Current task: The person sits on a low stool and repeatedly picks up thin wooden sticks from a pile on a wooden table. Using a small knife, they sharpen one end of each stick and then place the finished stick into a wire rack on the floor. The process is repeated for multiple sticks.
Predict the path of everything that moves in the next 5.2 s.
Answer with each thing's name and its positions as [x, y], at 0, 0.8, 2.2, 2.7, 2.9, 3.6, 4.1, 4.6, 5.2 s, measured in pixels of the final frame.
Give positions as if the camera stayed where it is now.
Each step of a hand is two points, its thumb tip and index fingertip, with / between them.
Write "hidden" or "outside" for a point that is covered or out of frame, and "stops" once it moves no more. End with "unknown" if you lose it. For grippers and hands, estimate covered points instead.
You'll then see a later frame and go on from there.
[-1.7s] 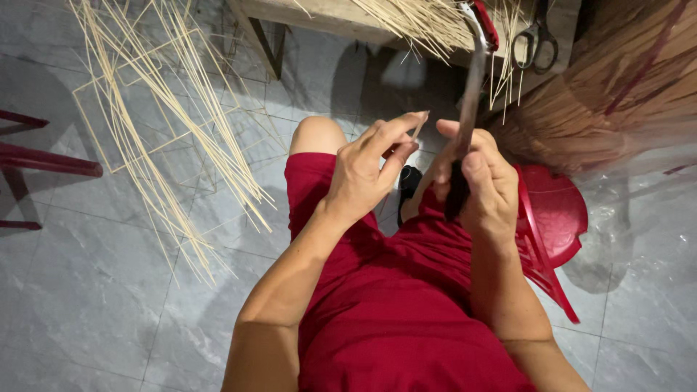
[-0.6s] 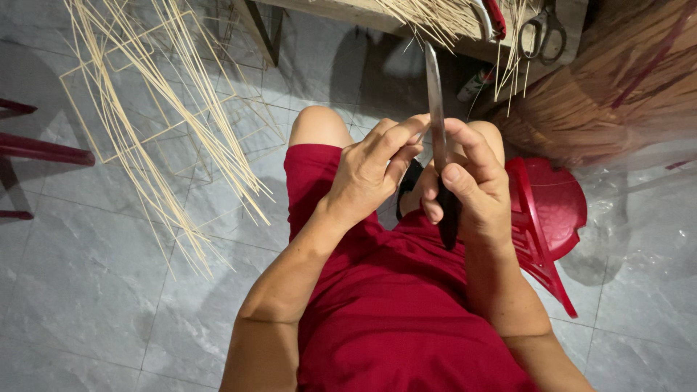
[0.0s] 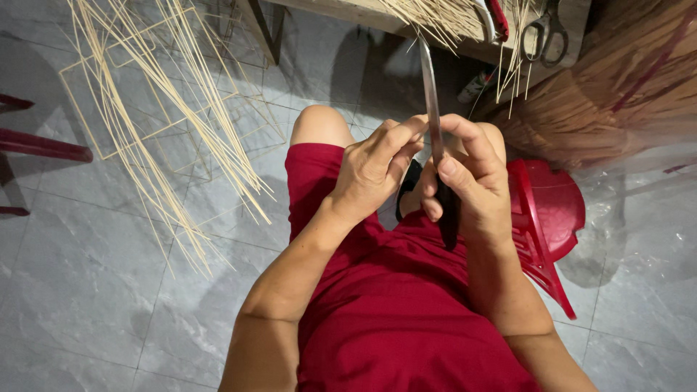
black-handled knife: [437, 145] [430, 139] [406, 182] [409, 165] [409, 168] [461, 129] [525, 96] [509, 100] [499, 91]
thin bamboo stick: [423, 134] [419, 128] [401, 177] [391, 130] [391, 133] [434, 141] [440, 145] [389, 185] [343, 137]
left hand: [415, 145]/[423, 114] [413, 133]/[409, 109] outside [408, 256]/[407, 250] [404, 254]/[401, 237] [371, 240]/[374, 242] [321, 263]/[318, 270] [327, 251]/[334, 249] [320, 233]/[326, 230]
right hand: [446, 161]/[439, 122] [440, 147]/[431, 116] [403, 166]/[394, 164] [400, 159]/[388, 151] [394, 167]/[388, 161] [438, 139]/[436, 141] [474, 113]/[473, 117] [464, 113]/[461, 115] [463, 108]/[456, 112]

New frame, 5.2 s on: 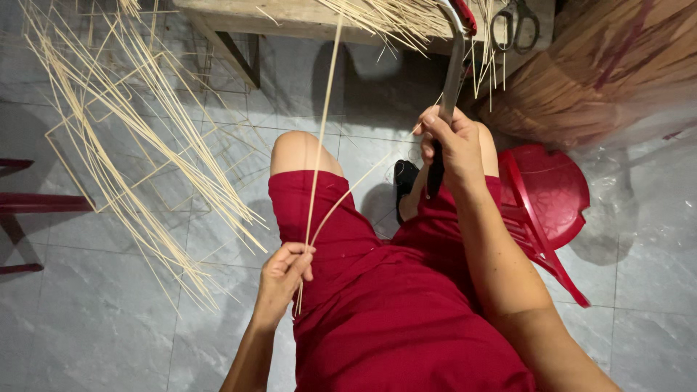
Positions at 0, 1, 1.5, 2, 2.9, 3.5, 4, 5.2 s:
black-handled knife: [446, 107] outside [406, 5] stops
black scissors: [515, 19] [515, 19] [522, 5] [548, 16] [483, 36] [489, 38] [479, 7] [278, 186]
thin bamboo stick: [319, 158] [283, 114] [275, 114] [278, 123] [290, 143] [308, 135] [356, 137] [272, 170]
thin split bamboo strip: [348, 194] [319, 115] [315, 112] [316, 116] [332, 167] [343, 171] [364, 196] [298, 155]
left hand: [309, 256]/[315, 252] [314, 193]/[315, 187] [309, 198]/[309, 190] [308, 201]/[308, 192] [281, 254]/[284, 248] [273, 270]/[275, 265] [276, 284]/[280, 277] [307, 211]/[313, 212]
right hand: [429, 116]/[424, 121] [422, 22]/outside [529, 29]/[536, 7] [544, 10]/[555, 0] [487, 43]/[475, 31] [491, 43]/[479, 30] [487, 5]/[476, 10] [297, 195]/[295, 173]

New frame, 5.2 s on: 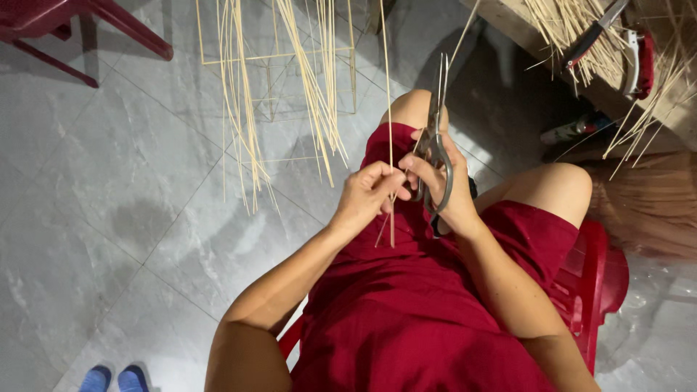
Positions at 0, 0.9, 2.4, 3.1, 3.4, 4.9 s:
black-handled knife: [596, 29] [596, 29] [596, 29] [596, 29] [596, 29] outside
black scissors: [433, 142] [420, 115] [452, 91] outside outside outside
thin split bamboo strip: [427, 120] [413, 109] [332, 67] hidden hidden hidden
left hand: [398, 177]/[402, 181] [311, 96]/[299, 93] [347, 47]/[340, 36] [522, 66]/[526, 55] [524, 62]/[528, 56] [526, 23]/[529, 21]
right hand: [408, 157]/[415, 136] [401, 139]/[404, 122] [402, 115]/[405, 98] [685, 111]/outside [686, 126]/outside outside

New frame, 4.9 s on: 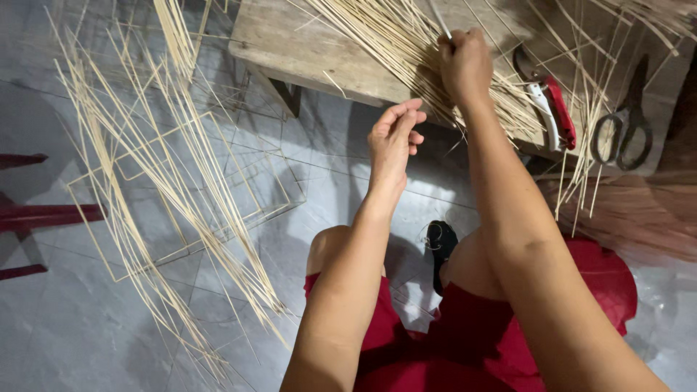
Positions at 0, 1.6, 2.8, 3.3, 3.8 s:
black-handled knife: [444, 30] hidden [430, 268] [480, 391] outside
thin bamboo stick: hidden hidden [404, 269] [423, 366] [442, 368]
left hand: [413, 112]/[417, 105] [447, 123]/[450, 105] [403, 239]/[407, 206] [419, 363]/[428, 362] [430, 370]/[440, 377]

